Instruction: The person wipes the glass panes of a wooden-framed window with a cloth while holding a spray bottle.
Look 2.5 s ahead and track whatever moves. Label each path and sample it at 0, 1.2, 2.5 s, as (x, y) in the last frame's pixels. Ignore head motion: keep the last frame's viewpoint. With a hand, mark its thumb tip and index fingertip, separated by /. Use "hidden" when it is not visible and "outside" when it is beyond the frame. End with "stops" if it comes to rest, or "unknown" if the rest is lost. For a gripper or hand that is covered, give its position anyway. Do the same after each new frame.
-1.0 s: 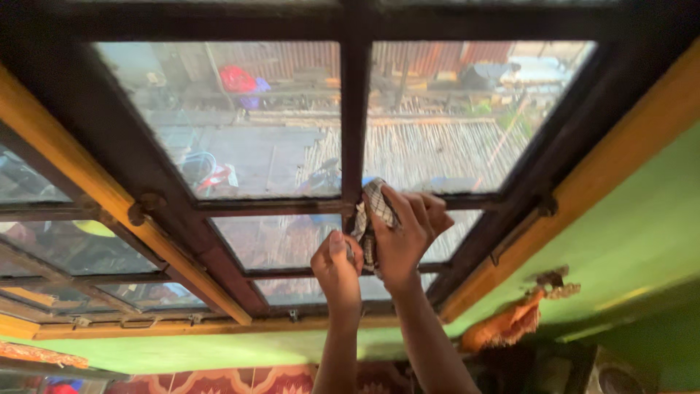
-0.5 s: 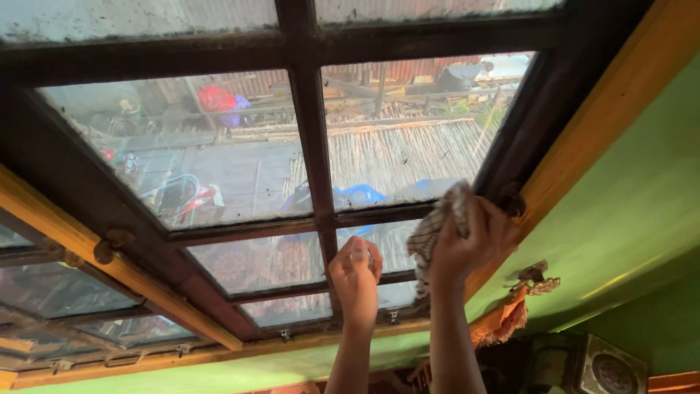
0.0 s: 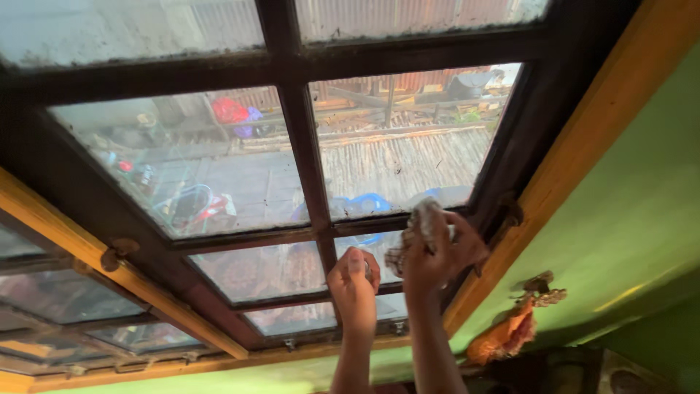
checked cleaning cloth: (416, 234) (420, 239) (355, 224)
small clear spray bottle: (361, 268) (332, 279) (295, 275)
left hand: (353, 250)/(372, 273) (318, 259)/(340, 281) (282, 258)/(306, 279)
right hand: (421, 221)/(431, 211) (437, 211)/(452, 203) (369, 216)/(363, 189)

